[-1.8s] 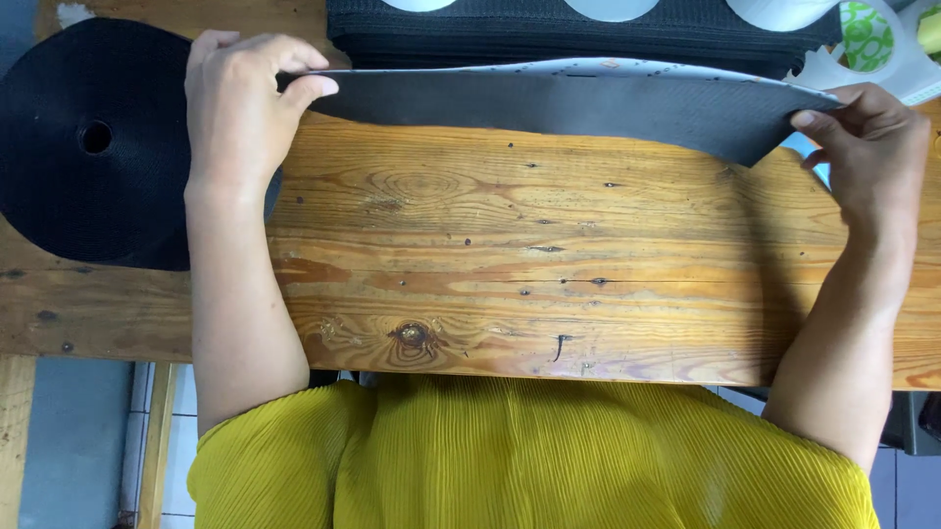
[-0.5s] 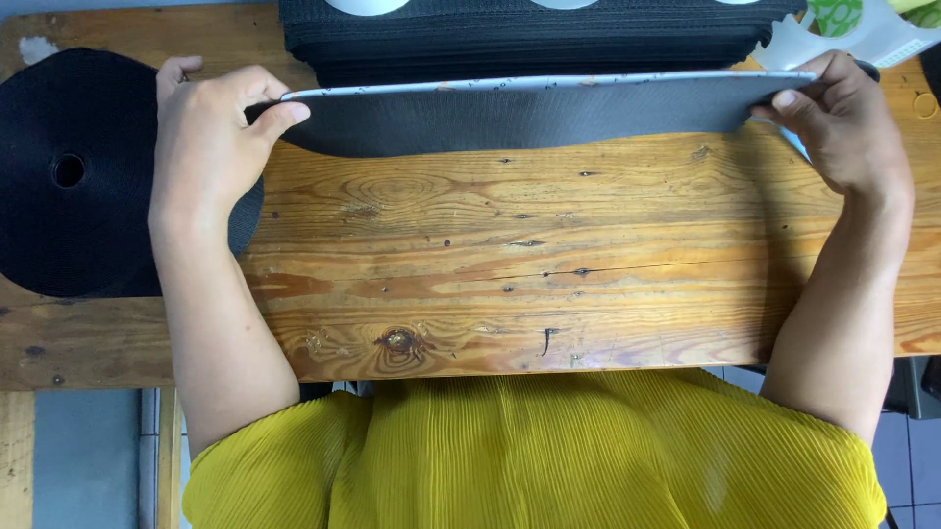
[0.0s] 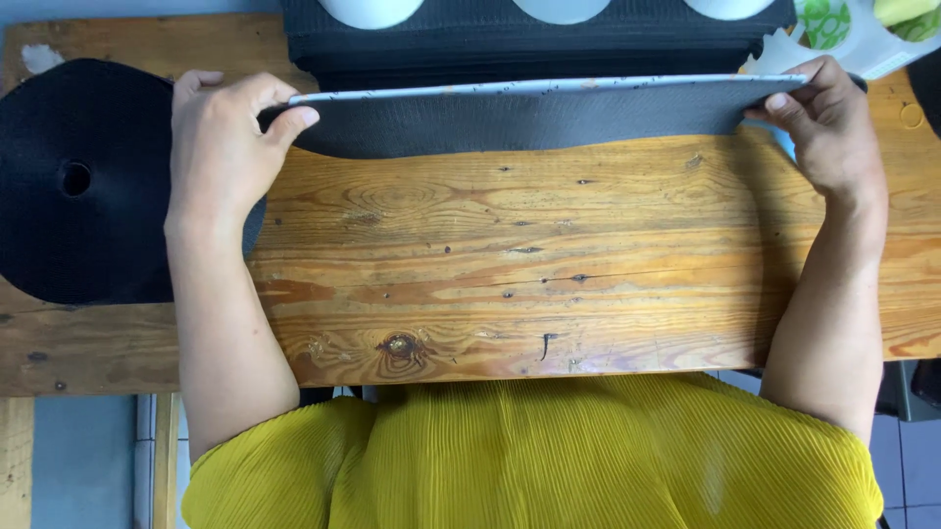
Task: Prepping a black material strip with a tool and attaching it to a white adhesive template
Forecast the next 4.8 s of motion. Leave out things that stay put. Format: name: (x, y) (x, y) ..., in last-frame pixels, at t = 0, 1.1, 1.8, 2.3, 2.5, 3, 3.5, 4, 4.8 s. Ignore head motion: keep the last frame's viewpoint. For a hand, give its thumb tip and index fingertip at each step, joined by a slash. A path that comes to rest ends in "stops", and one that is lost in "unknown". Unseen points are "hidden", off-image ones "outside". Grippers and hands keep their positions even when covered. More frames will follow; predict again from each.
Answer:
black strip with white adhesive backing: (541, 116) (541, 114) (553, 106) (568, 111) (567, 109) (592, 120) (566, 124) (503, 120) (494, 118)
left hand: (314, 113)/(296, 112) (312, 108)/(296, 101) (309, 114)/(299, 102) (331, 93)/(314, 93) (334, 84)/(319, 78) (359, 123)/(350, 114) (334, 115)/(319, 116) (268, 100)/(258, 82) (267, 102)/(242, 90)
right hand: (771, 97)/(783, 85) (774, 96)/(771, 86) (780, 97)/(790, 98) (798, 104)/(807, 106) (799, 106)/(802, 106) (823, 104)/(825, 93) (806, 112)/(810, 108) (738, 132)/(745, 138) (736, 132)/(736, 137)

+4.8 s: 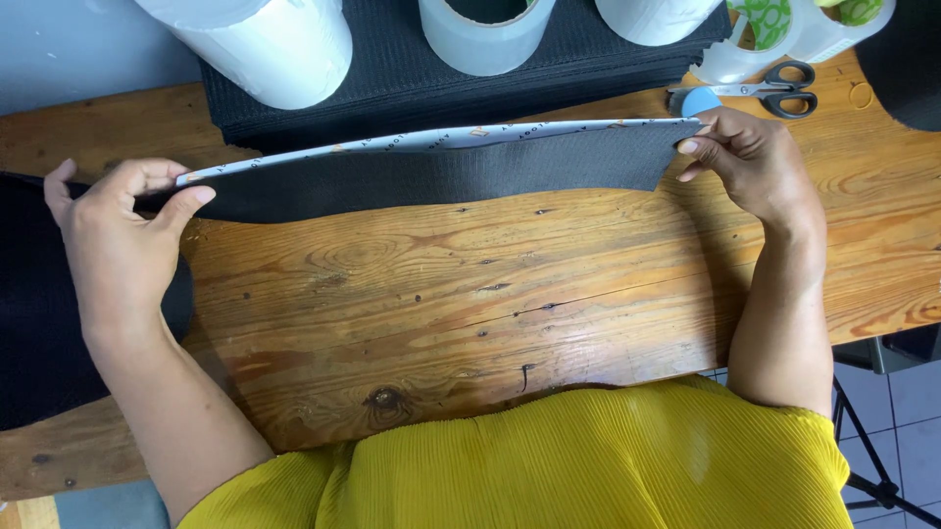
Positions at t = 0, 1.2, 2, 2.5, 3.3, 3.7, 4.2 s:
black strip with white adhesive backing: (441, 168) (462, 175) (470, 172) (474, 171) (473, 172) (473, 172) (484, 161)
left hand: (210, 188)/(182, 182) (232, 196)/(205, 201) (231, 191)/(215, 195) (230, 190)/(212, 196) (230, 188)/(212, 196) (231, 188)/(215, 194) (239, 177)/(223, 181)
right hand: (684, 143)/(685, 148) (708, 139)/(696, 145) (722, 139)/(716, 138) (720, 132)/(718, 146) (723, 134)/(717, 140) (722, 132)/(718, 144) (729, 119)/(730, 135)

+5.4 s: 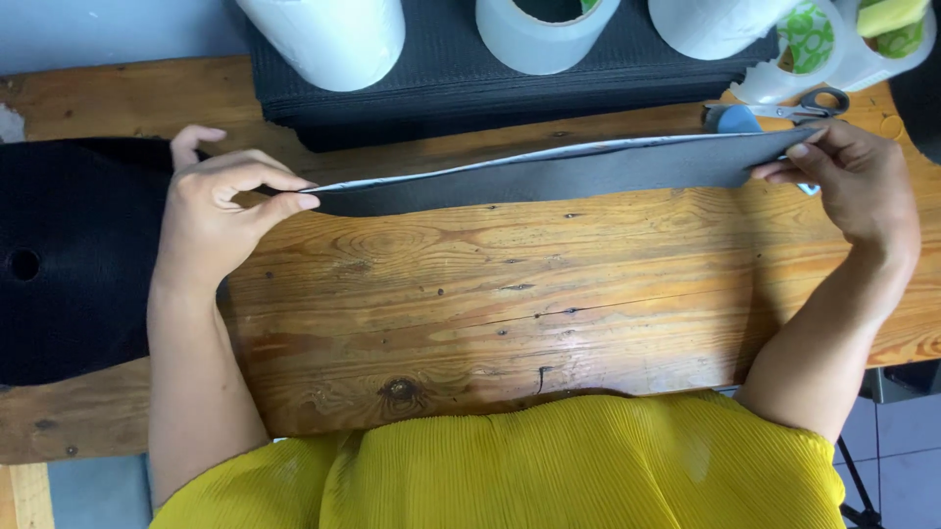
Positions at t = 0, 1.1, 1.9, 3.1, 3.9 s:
black strip with white adhesive backing: (556, 173) (500, 197) (536, 223) (583, 210) (576, 223)
large roll of black material: (62, 262) (62, 262) (62, 262) (13, 177) outside
left hand: (319, 198)/(301, 194) (258, 230)/(243, 224) (303, 250)/(286, 259) (73, 255)/(23, 192) (261, 228)/(249, 238)
right hand: (793, 145)/(790, 156) (742, 155)/(734, 160) (784, 175)/(770, 160) (807, 166)/(793, 162) (826, 161)/(811, 158)

